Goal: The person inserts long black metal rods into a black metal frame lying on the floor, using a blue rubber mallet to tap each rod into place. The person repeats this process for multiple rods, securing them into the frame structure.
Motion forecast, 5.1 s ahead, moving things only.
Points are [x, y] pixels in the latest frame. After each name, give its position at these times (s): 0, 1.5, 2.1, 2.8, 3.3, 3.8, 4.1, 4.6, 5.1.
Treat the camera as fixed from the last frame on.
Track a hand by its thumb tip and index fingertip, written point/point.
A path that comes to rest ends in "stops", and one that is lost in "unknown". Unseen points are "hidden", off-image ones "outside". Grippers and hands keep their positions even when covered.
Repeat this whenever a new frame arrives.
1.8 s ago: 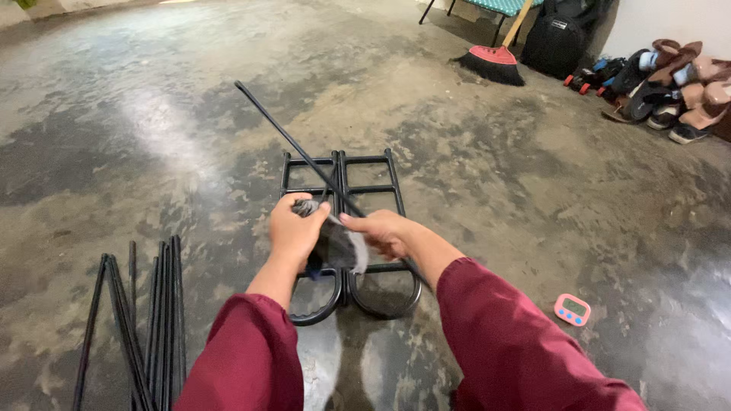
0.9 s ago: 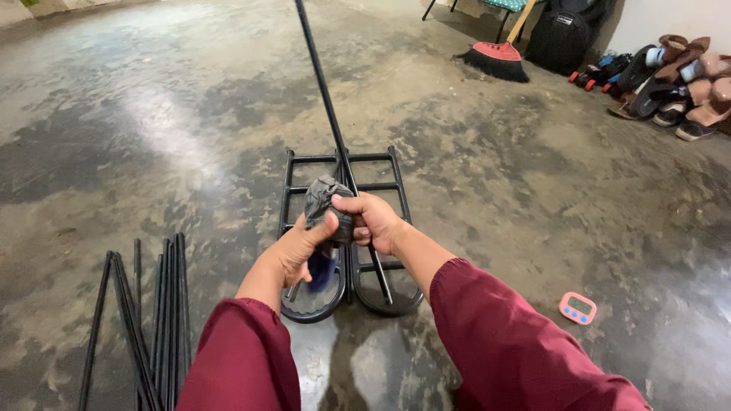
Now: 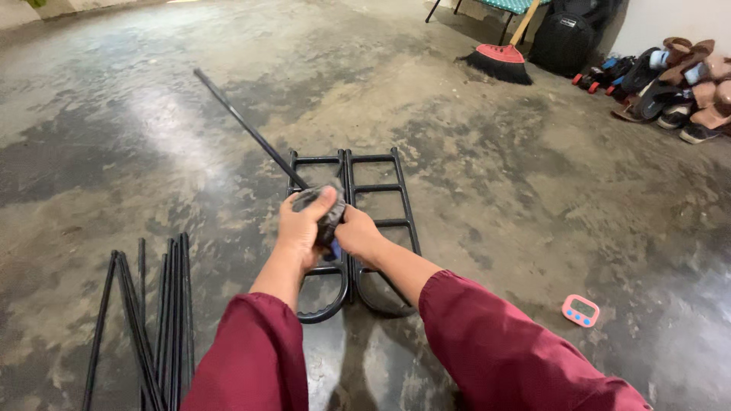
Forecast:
grey and blue cloth: [326, 215] [278, 215] [307, 240] [332, 239] [295, 239] [280, 225] [281, 228] [282, 233] [284, 237]
long black metal rod: [299, 183] [348, 220] [314, 233] [308, 238] [324, 232] [296, 232] [319, 231] [355, 233] [385, 228]
left hand: [328, 190]/[314, 190] [291, 223]/[262, 194] [297, 244]/[302, 231] [327, 239]/[326, 231] [284, 240]/[292, 233] [330, 233]/[330, 229] [290, 236]/[298, 229] [300, 237]/[304, 231] [277, 239]/[284, 233]
right hand: [338, 226]/[330, 215] [362, 228]/[379, 227] [340, 238]/[357, 232] [339, 243]/[352, 233] [360, 235]/[381, 229] [341, 238]/[351, 232] [359, 236]/[377, 230] [345, 246]/[358, 231] [360, 237]/[383, 233]

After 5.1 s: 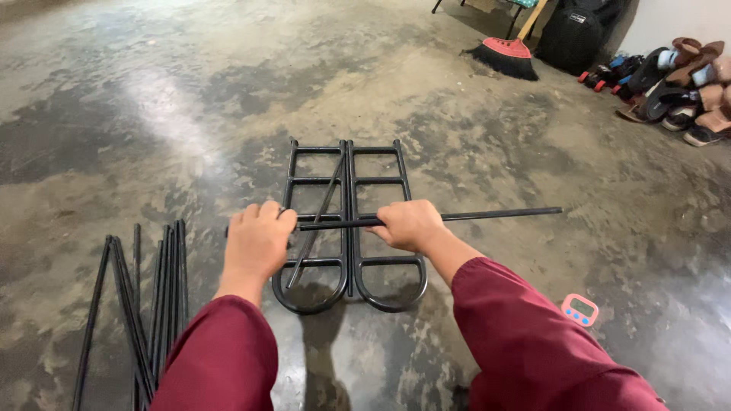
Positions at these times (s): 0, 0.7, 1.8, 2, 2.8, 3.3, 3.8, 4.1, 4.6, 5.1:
grey and blue cloth: [288, 228] hidden hidden [292, 238] [313, 237] [299, 265] [314, 225] [272, 221] [210, 238] [265, 229]
long black metal rod: [391, 221] [383, 225] [390, 224] [391, 220] [401, 188] [431, 148] [371, 212] [322, 232] [347, 229] [331, 231]
left hand: [281, 231]/[288, 224] [332, 231]/[331, 224] [316, 230]/[320, 224] [283, 240]/[290, 229] [303, 251]/[307, 223] [287, 266]/[297, 250] [305, 226]/[316, 204] [326, 229]/[331, 214] [270, 236]/[271, 236] [321, 230]/[320, 229]
right hand: [366, 230]/[388, 227] [349, 234]/[362, 231] [357, 235]/[371, 230] [370, 231]/[382, 225] [387, 183]/[383, 197] [400, 177]/[405, 185] [368, 216]/[371, 215] [342, 241]/[347, 238] [366, 235]/[375, 231] [349, 239]/[359, 235]

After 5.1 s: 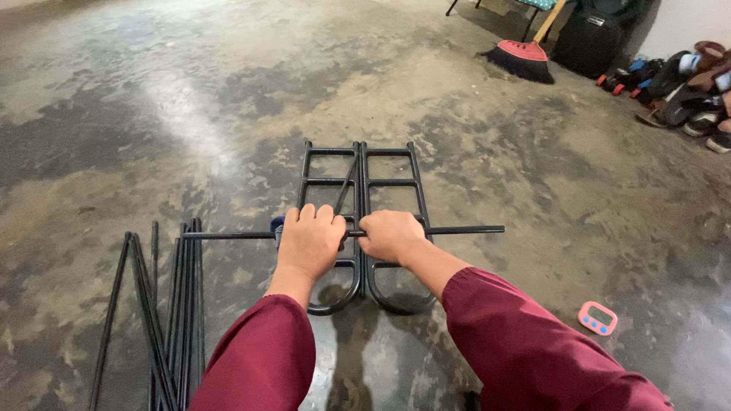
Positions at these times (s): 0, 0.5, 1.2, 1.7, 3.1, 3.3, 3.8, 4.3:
grey and blue cloth: [279, 229] [222, 240] [278, 234] [224, 244] [264, 254] [328, 246] [347, 246] [318, 273]
long black metal rod: [344, 233] [380, 229] [346, 237] [368, 233] [432, 223] [395, 215] [389, 186] [370, 204]
left hand: [333, 231]/[333, 230] [278, 237]/[280, 236] [331, 237]/[332, 237] [278, 243]/[282, 241] [315, 252]/[318, 244] [324, 258]/[321, 247] [352, 258]/[337, 249] [313, 285]/[310, 269]
right hand: [362, 241]/[371, 237] [404, 233]/[411, 233] [365, 245]/[372, 241] [378, 240]/[383, 222] [393, 240]/[402, 232] [395, 222]/[397, 197] [348, 221]/[350, 238] [371, 243]/[376, 257]

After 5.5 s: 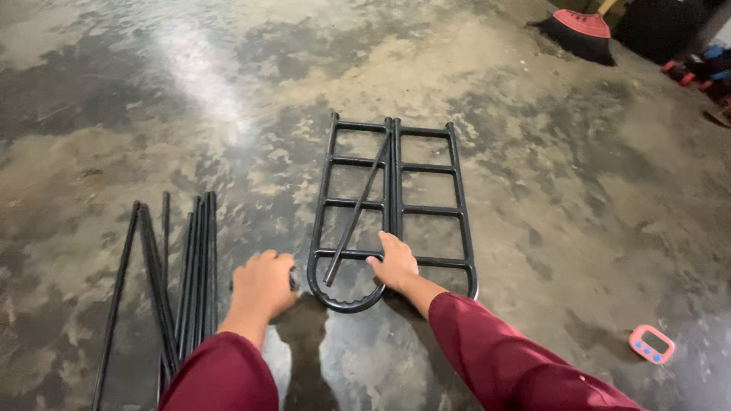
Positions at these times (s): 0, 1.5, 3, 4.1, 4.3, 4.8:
grey and blue cloth: [292, 280] [154, 347] [315, 256] [274, 229] [255, 232] [332, 222]
long black metal rod: [214, 274] [236, 286] [322, 229] [306, 240] [316, 241] [320, 228]
left hand: [290, 292]/[288, 267] [148, 363]/[144, 341] [310, 263]/[314, 242] [339, 240]/[342, 236] [321, 239]/[325, 237] [393, 241]/[392, 240]
right hand: [370, 259]/[383, 232] [251, 360]/[251, 347] [379, 257]/[388, 245] [405, 256]/[410, 246] [413, 257]/[423, 245] [407, 255]/[411, 251]

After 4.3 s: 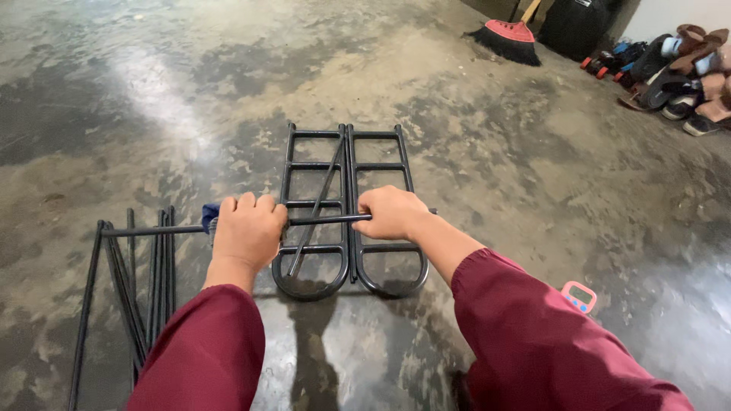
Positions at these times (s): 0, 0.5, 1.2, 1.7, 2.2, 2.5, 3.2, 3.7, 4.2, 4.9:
grey and blue cloth: [212, 219] [281, 203] [222, 214] [273, 211] [232, 218] [277, 193] [223, 214] [276, 204] [205, 223] [264, 221]
long black metal rod: [270, 224] [271, 211] [309, 219] [282, 220] [306, 218] [349, 206] [379, 207] [352, 214] [385, 210] [366, 215]
left hand: [274, 221]/[277, 219] [337, 215]/[335, 214] [283, 222]/[283, 218] [329, 219]/[328, 220] [294, 220]/[293, 218] [335, 206]/[333, 203] [285, 216]/[285, 214] [335, 215]/[334, 214] [267, 225]/[267, 224] [321, 224]/[321, 221]
right hand: [357, 228]/[366, 219] [352, 229]/[358, 227] [394, 223]/[398, 218] [368, 227]/[376, 224] [381, 221]/[386, 206] [353, 211]/[356, 208] [377, 214]/[387, 213] [350, 218]/[357, 219] [389, 217]/[397, 213] [363, 225]/[370, 218]

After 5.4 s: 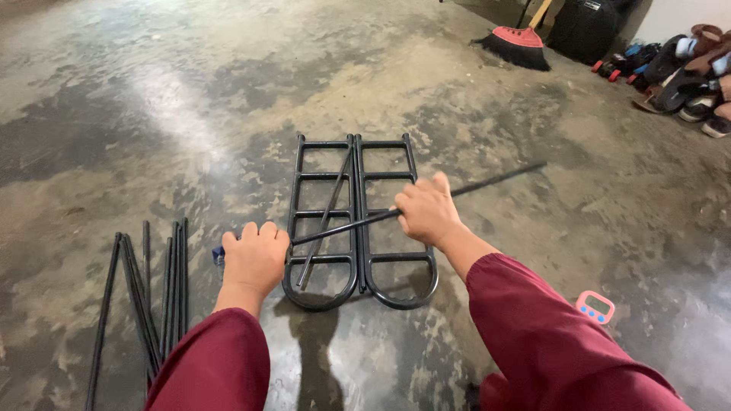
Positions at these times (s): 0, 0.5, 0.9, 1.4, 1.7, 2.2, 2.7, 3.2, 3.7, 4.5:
grey and blue cloth: [219, 255] [238, 258] [248, 248] [237, 250] [259, 233] [267, 232] [218, 244] [275, 234] [229, 239] [267, 240]
long black metal rod: [394, 212] [395, 179] [412, 181] [411, 159] [376, 209] [319, 240] [354, 236] [325, 236] [362, 229] [332, 236]
left hand: [274, 247]/[277, 244] [288, 241]/[290, 236] [300, 236]/[301, 235] [290, 246]/[294, 244] [309, 234]/[315, 227] [323, 235]/[322, 234] [276, 245]/[277, 243] [329, 235]/[329, 234] [289, 236]/[288, 234] [321, 235]/[322, 233]
right hand: [400, 217]/[404, 209] [374, 190]/[384, 216] [392, 181]/[386, 199] [412, 191]/[417, 200] [381, 216]/[389, 216] [348, 251]/[358, 247] [385, 241]/[398, 238] [355, 246]/[367, 243] [398, 235]/[407, 229] [365, 243]/[373, 238]

